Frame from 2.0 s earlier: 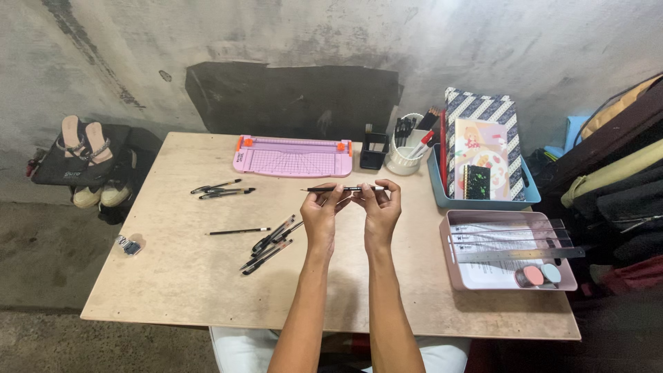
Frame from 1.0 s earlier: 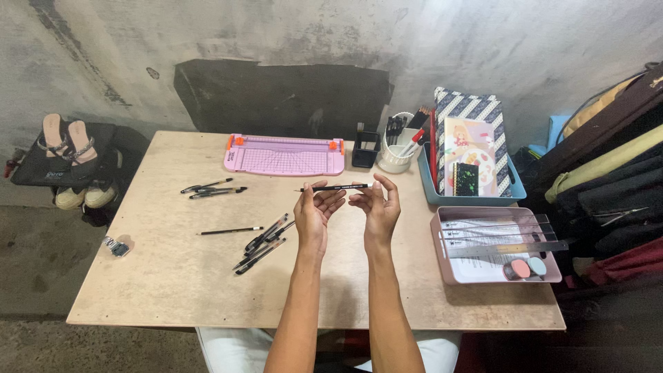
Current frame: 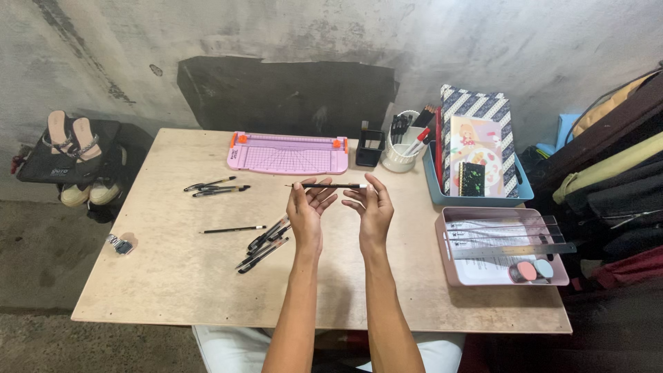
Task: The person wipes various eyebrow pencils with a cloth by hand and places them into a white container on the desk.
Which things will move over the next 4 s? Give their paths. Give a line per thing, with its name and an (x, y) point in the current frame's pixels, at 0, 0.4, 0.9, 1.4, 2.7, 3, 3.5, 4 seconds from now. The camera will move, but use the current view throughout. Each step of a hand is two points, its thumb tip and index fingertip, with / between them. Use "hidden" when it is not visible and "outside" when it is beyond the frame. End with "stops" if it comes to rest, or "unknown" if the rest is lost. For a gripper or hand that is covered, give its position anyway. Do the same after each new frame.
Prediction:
black eyebrow pencil with white end: (327, 185) (332, 191) (329, 188) (334, 186) (331, 190) (328, 191) (331, 188) (382, 155)
left hand: (295, 184)/(314, 180) (339, 190)/(322, 187) (298, 184)/(320, 184) (305, 185)/(315, 178) (331, 189)/(314, 186) (314, 187)/(314, 186) (299, 186)/(316, 183) (384, 150)/(379, 143)
right hand: (371, 187)/(365, 175) (352, 189)/(364, 182) (371, 185)/(363, 179) (375, 187)/(368, 175) (359, 187)/(366, 180) (361, 187)/(363, 182) (376, 187)/(370, 178) (423, 181)/(414, 178)

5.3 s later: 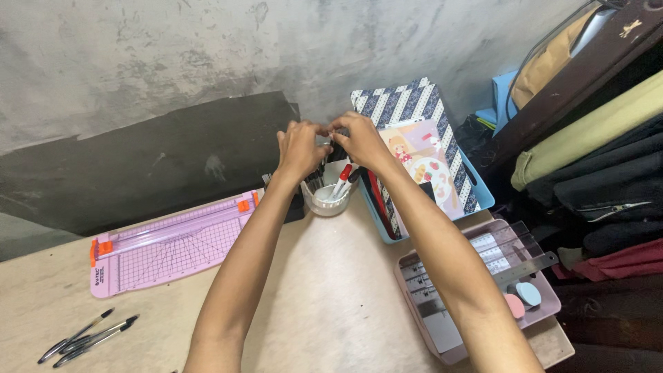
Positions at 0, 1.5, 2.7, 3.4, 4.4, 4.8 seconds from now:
black eyebrow pencil with white end: outside outside outside (237, 359) outside outside
left hand: (328, 152)/(326, 134) (81, 328)/(72, 323) outside outside/(222, 349) outside/(187, 372) outside/(180, 367)
right hand: (332, 136)/(331, 127) (164, 301)/(157, 289) (110, 369)/(116, 351) (319, 328)/(300, 306) (266, 355)/(256, 333) (266, 354)/(260, 332)

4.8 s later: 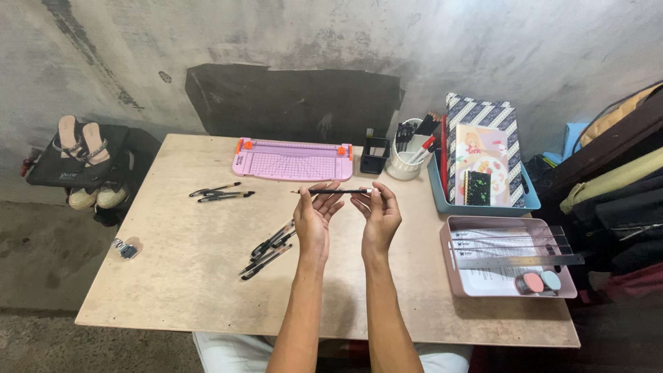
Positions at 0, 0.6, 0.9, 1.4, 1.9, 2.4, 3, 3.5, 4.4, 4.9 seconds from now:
left hand: (301, 189)/(325, 184) (337, 194)/(325, 191) (298, 190)/(326, 185) (295, 188)/(314, 180) (338, 193)/(322, 189) (296, 190)/(318, 189) (301, 193)/(315, 185) (308, 190)/(316, 189) (335, 194)/(320, 191) (302, 193)/(317, 187)
right hand: (376, 191)/(373, 183) (356, 195)/(366, 187) (374, 190)/(368, 182) (375, 192)/(372, 181) (354, 193)/(370, 188) (376, 190)/(367, 186) (375, 193)/(371, 181) (368, 191)/(367, 183) (353, 195)/(362, 187) (377, 192)/(371, 184)

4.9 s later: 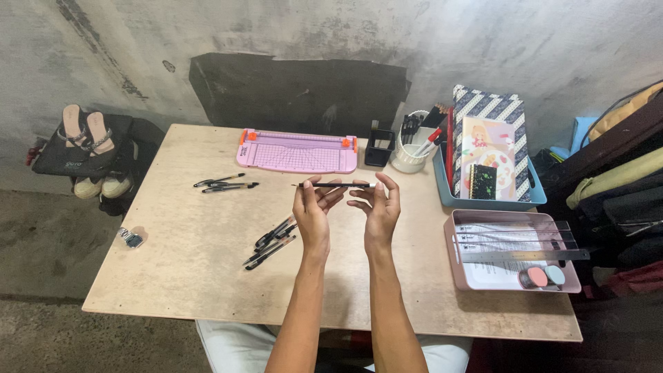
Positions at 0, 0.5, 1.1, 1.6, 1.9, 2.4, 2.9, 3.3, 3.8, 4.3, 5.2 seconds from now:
black eyebrow pencil with white end: (334, 185) (337, 187) (334, 183) (396, 144) (454, 108) (444, 94) (430, 107) (433, 108) hidden hidden hidden
bunch of black pens: (271, 242) (271, 242) (271, 242) (271, 242) (271, 242) (271, 242) (271, 242) (271, 242) (271, 242) (271, 242) (271, 220)
left hand: (305, 184)/(321, 178) (340, 187)/(321, 180) (304, 182)/(320, 179) (398, 139)/(393, 136) (459, 107)/(458, 95) (444, 89)/(448, 80) (428, 106)/(428, 93) (427, 112)/(427, 99) (406, 106)/(404, 92) (286, 131)/(282, 126) (260, 236)/(258, 218)
right hand: (381, 184)/(375, 175) (357, 186)/(373, 179) (381, 183)/(372, 172) (428, 165)/(430, 152) (470, 101)/(475, 82) (451, 80)/(452, 73) (438, 103)/(439, 97) (439, 106)/(440, 97) (431, 107)/(432, 97) (331, 152)/(330, 145) (280, 225)/(274, 214)

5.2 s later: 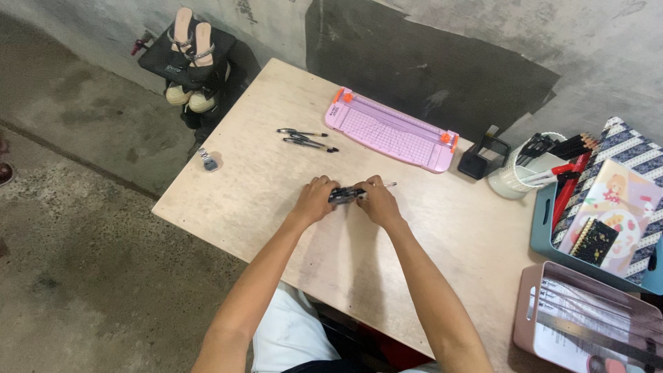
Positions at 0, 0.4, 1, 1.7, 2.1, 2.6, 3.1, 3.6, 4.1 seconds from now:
clear pen with black cap: hidden hidden (338, 181) (464, 173) (479, 200) (462, 198) (459, 197) (456, 199) (465, 204)
left hand: (333, 206)/(337, 188) (326, 197)/(324, 173) (310, 186)/(311, 182) (429, 159)/(431, 158) (474, 198)/(463, 185) (441, 181)/(460, 184) (433, 183)/(444, 187) (441, 187)/(447, 189) (429, 187)/(450, 184)
right hand: (356, 204)/(355, 190) (351, 195)/(351, 185) (342, 185)/(343, 180) (503, 188)/(499, 175) (492, 205)/(507, 203) (498, 209)/(487, 200) (506, 216)/(497, 199) (476, 208)/(484, 198) (498, 217)/(499, 198)

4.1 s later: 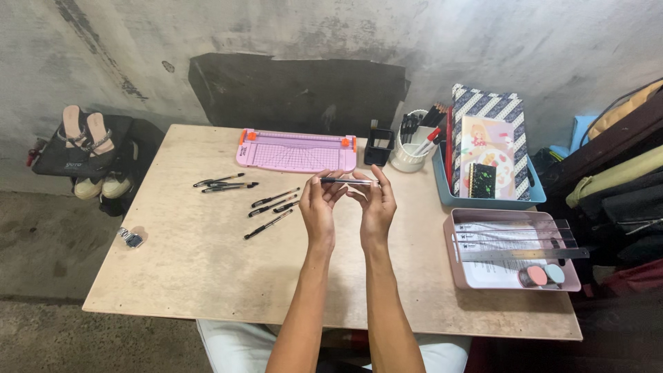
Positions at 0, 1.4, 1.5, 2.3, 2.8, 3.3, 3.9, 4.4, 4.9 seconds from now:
clear pen with black cap: (348, 181) (342, 186) (341, 185) (338, 183) (339, 183) (364, 176) (437, 136) (448, 108) (434, 114)
left hand: (313, 178)/(330, 170) (335, 183)/(329, 181) (332, 181)/(326, 178) (337, 179)/(328, 170) (311, 179)/(328, 174) (363, 177)/(359, 174) (438, 138)/(437, 129) (446, 96)/(451, 93) (433, 97)/(440, 94)
right hand: (375, 181)/(373, 167) (352, 186)/(364, 177) (361, 183)/(363, 173) (369, 184)/(366, 174) (373, 183)/(365, 175) (398, 181)/(389, 176) (442, 132)/(445, 124) (457, 101)/(459, 96) (443, 114)/(445, 110)

